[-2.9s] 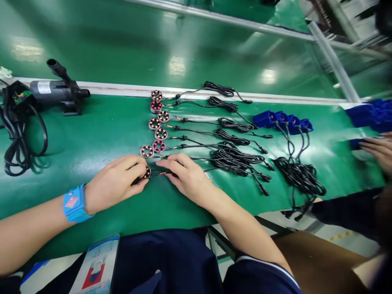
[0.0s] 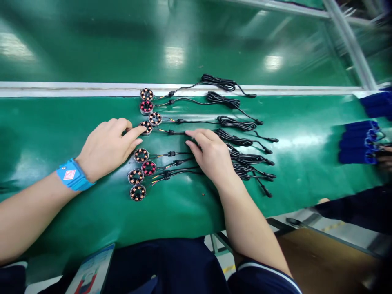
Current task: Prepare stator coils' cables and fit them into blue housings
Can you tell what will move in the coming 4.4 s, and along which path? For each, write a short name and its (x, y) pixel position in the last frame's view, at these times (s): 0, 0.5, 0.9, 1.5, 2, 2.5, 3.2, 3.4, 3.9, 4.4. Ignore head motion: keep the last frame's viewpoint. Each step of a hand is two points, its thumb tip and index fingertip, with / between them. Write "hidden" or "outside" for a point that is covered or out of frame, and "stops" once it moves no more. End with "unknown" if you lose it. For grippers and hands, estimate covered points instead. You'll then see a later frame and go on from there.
copper stator coil with black cable: (138, 193) (138, 193) (138, 193) (138, 193) (138, 193) (138, 193) (138, 193) (138, 193) (139, 197) (134, 175)
copper stator coil with black cable: (136, 177) (136, 177) (136, 177) (136, 177) (136, 177) (136, 177) (136, 177) (136, 177) (138, 181) (138, 152)
red stator coil with black cable: (149, 168) (149, 168) (149, 168) (149, 168) (149, 168) (149, 168) (149, 168) (149, 168) (152, 176) (149, 159)
copper stator coil with black cable: (141, 156) (141, 156) (141, 156) (141, 156) (141, 156) (141, 156) (141, 156) (141, 156) (143, 166) (142, 147)
copper stator coil with black cable: (146, 127) (142, 145) (139, 148) (139, 148) (139, 148) (139, 148) (139, 148) (139, 148) (139, 147) hidden
copper stator coil with black cable: (156, 119) (156, 119) (156, 119) (145, 135) (145, 135) (145, 135) (145, 135) (145, 135) (149, 135) (150, 133)
red stator coil with black cable: (146, 107) (146, 107) (146, 107) (147, 106) (146, 117) (149, 123) (149, 123) (149, 123) (154, 121) (155, 121)
copper stator coil with black cable: (146, 95) (146, 95) (146, 95) (146, 95) (146, 95) (148, 94) (145, 111) (142, 113) (141, 110) (146, 114)
left hand: (139, 141)/(141, 130) (144, 149)/(134, 149) (151, 125)/(152, 120) (149, 124)/(144, 119) (143, 121)/(138, 119) (145, 109)/(144, 95) (147, 118)/(145, 112) (144, 119)/(142, 114) (137, 129)/(137, 99) (137, 173)/(151, 157)
right hand: (190, 140)/(185, 134) (189, 148)/(185, 148) (189, 125)/(185, 117) (187, 121)/(181, 114) (199, 113)/(195, 116) (198, 103)/(197, 83) (194, 102)/(198, 90) (212, 96)/(216, 82) (228, 179)/(235, 132) (224, 168)/(233, 139)

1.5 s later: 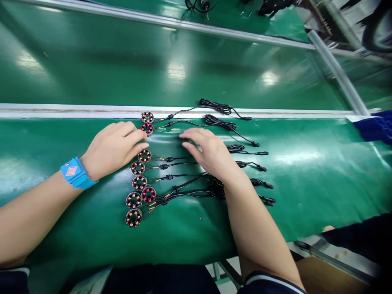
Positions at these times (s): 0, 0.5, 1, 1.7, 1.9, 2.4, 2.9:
copper stator coil with black cable: (134, 218) (134, 218) (134, 218) (134, 218) (134, 218) (134, 222) (131, 194)
copper stator coil with black cable: (134, 201) (134, 201) (134, 201) (134, 201) (134, 201) (134, 205) (136, 171)
red stator coil with black cable: (148, 195) (148, 195) (148, 195) (148, 195) (148, 195) (149, 200) (146, 179)
copper stator coil with black cable: (140, 183) (140, 183) (140, 183) (140, 183) (140, 183) (140, 190) (140, 170)
red stator coil with black cable: (147, 129) (145, 138) (148, 144) (148, 144) (148, 144) (152, 143) (154, 142)
copper stator coil with black cable: (148, 118) (148, 118) (148, 118) (144, 132) (142, 133) (141, 134) (146, 137)
left hand: (147, 147)/(143, 140) (142, 143)/(138, 140) (145, 132)/(145, 117) (146, 140)/(145, 133) (143, 140)/(142, 134) (136, 151)/(138, 123) (134, 190)/(148, 177)
right hand: (185, 144)/(178, 136) (196, 135)/(193, 137) (195, 126)/(194, 108) (192, 124)/(195, 114) (208, 119)/(212, 106) (225, 202)/(230, 155) (221, 189)/(229, 161)

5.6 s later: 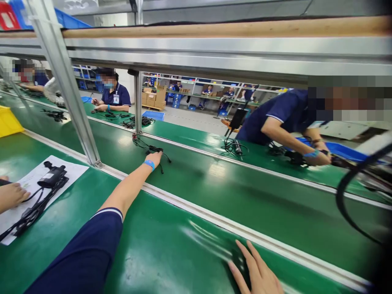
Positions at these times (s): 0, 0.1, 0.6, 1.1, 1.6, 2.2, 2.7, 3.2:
pair of stator coils with black cables: (150, 149) (151, 148) (156, 148) (161, 146) (201, 199) (243, 237) (260, 248) outside
left hand: (161, 162)/(160, 158) (160, 160)/(159, 156) (167, 156)/(165, 152) (171, 151)/(170, 145) (217, 221)/(218, 214) (202, 199)/(205, 186) (203, 199)/(203, 192) (198, 288)/(202, 256)
right hand: (233, 265)/(238, 242) (233, 264)/(238, 242) (232, 266)/(238, 245) (229, 262)/(235, 242) (261, 270)/(268, 250) (279, 280)/(272, 261) outside/(308, 282) outside

